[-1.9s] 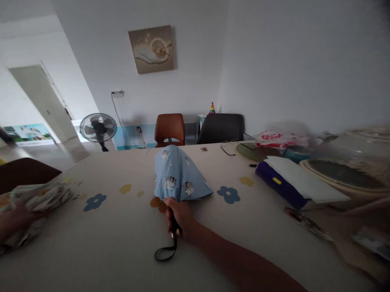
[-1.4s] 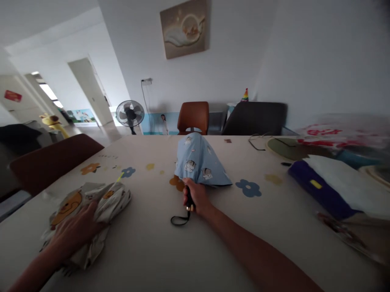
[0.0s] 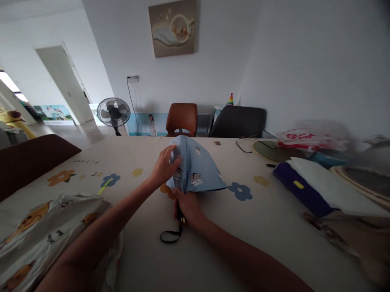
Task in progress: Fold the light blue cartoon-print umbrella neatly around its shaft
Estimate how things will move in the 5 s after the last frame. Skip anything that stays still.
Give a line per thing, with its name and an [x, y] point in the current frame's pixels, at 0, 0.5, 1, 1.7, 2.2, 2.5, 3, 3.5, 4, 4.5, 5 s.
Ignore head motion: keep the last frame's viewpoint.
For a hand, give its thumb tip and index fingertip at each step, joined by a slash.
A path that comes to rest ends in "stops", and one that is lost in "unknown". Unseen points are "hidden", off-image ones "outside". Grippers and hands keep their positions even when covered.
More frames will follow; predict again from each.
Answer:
light blue cartoon-print umbrella: [191, 170] [183, 175] [175, 176] [181, 169] [173, 170] [172, 172] [180, 174] [181, 173] [182, 173] [187, 173] [187, 174]
left hand: [180, 157]/[177, 146] [178, 148]/[174, 143] [180, 151]/[173, 155] [172, 141]/[174, 139] [162, 134]/[158, 138] [150, 146]/[150, 144] [172, 147]/[178, 147] [178, 174]/[181, 170] [178, 179]/[182, 181] [182, 184]/[185, 185] [183, 185]/[187, 183]
right hand: [173, 190]/[175, 203] [167, 200]/[170, 211] [164, 203]/[167, 212] [166, 200]/[170, 211] [166, 199]/[170, 212] [168, 198]/[171, 210] [167, 196]/[171, 209] [167, 197]/[170, 210] [170, 203]/[171, 206] [173, 196]/[176, 201] [176, 196]/[178, 201]

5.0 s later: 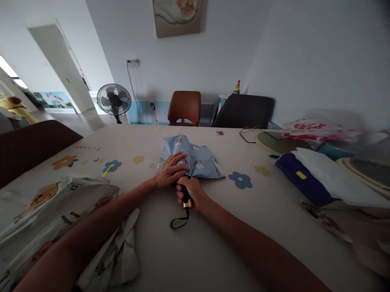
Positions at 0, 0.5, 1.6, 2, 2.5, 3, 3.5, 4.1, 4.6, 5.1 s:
light blue cartoon-print umbrella: [188, 161] [187, 160] [174, 160] [179, 159] [190, 157] [184, 159] [183, 160] [187, 154] stops
left hand: [183, 172]/[188, 170] [182, 170]/[188, 158] [158, 135]/[153, 131] [160, 144]/[158, 141] [163, 157]/[167, 147] [188, 130]/[189, 128] [188, 132]/[186, 132] [198, 125]/[200, 126] [198, 126]/[204, 123] [196, 124]/[202, 128]
right hand: [177, 182]/[179, 187] [183, 166]/[180, 181] [166, 185]/[171, 199] [170, 180]/[175, 195] [177, 173]/[179, 186] [171, 178]/[175, 190] stops

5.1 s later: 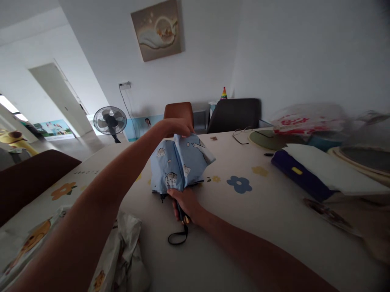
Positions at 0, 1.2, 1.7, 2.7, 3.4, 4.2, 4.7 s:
light blue cartoon-print umbrella: [179, 165] [174, 171] [172, 172] [170, 171] [172, 172] [174, 170] [186, 164]
left hand: [185, 137]/[192, 139] [184, 146]/[186, 146] [146, 154]/[155, 160] [159, 189]/[172, 180] [166, 188]/[171, 185] [159, 184]/[166, 178] [147, 176]/[156, 170]
right hand: [169, 191]/[173, 203] [167, 196]/[172, 204] [168, 194]/[172, 205] [168, 201]/[170, 208] [165, 198]/[170, 204] [172, 199]/[174, 204] [174, 194]/[175, 205]

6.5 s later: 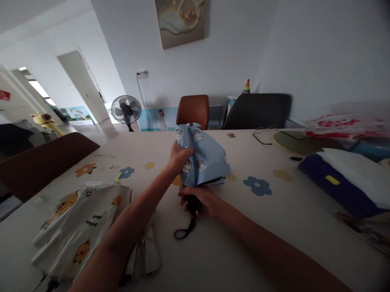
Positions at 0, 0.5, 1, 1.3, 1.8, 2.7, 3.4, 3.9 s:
light blue cartoon-print umbrella: [200, 160] [210, 153] [205, 158] [192, 166] [194, 165] [193, 163] [190, 166] [181, 165]
left hand: [194, 150]/[191, 145] [213, 156]/[191, 133] [199, 144]/[197, 141] [179, 138]/[177, 137] [182, 137]/[177, 135] [203, 139]/[202, 138] [174, 130]/[179, 125] [159, 132]/[152, 131]
right hand: [180, 190]/[179, 194] [193, 180]/[192, 191] [186, 193]/[188, 200] [177, 205]/[179, 212] [179, 198]/[182, 206] [177, 199]/[182, 208] [177, 198]/[181, 204] [176, 198]/[181, 204]

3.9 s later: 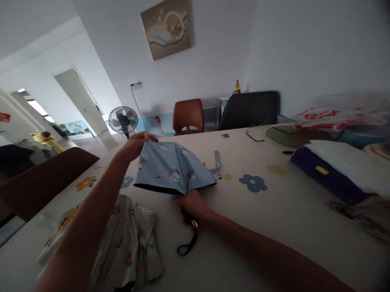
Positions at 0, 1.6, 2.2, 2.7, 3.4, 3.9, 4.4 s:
light blue cartoon-print umbrella: [175, 170] [183, 169] [188, 167] [182, 167] [191, 161] [192, 177] [205, 168]
left hand: [152, 141]/[145, 140] [156, 153]/[161, 161] [164, 160]/[166, 165] [147, 149]/[156, 155] [141, 146]/[155, 147] [153, 161]/[163, 144] [147, 144]/[142, 129]
right hand: [175, 203]/[179, 208] [177, 199]/[181, 207] [179, 189]/[184, 204] [179, 192]/[184, 207] unknown

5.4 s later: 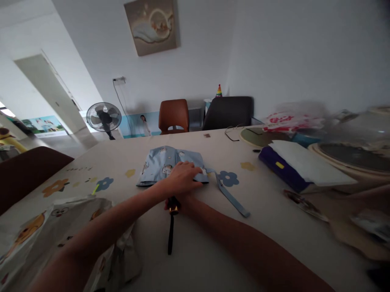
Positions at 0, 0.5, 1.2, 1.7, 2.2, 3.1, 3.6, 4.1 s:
light blue cartoon-print umbrella: [172, 167] [172, 168] [175, 168] [172, 170] [172, 170] [167, 170] [163, 172] [166, 170]
left hand: [199, 181]/[201, 173] [207, 178]/[205, 177] [199, 156]/[195, 153] [164, 152]/[168, 148] [140, 177]/[142, 172] [142, 162]/[143, 158] [138, 161]/[141, 152] [136, 165]/[136, 155]

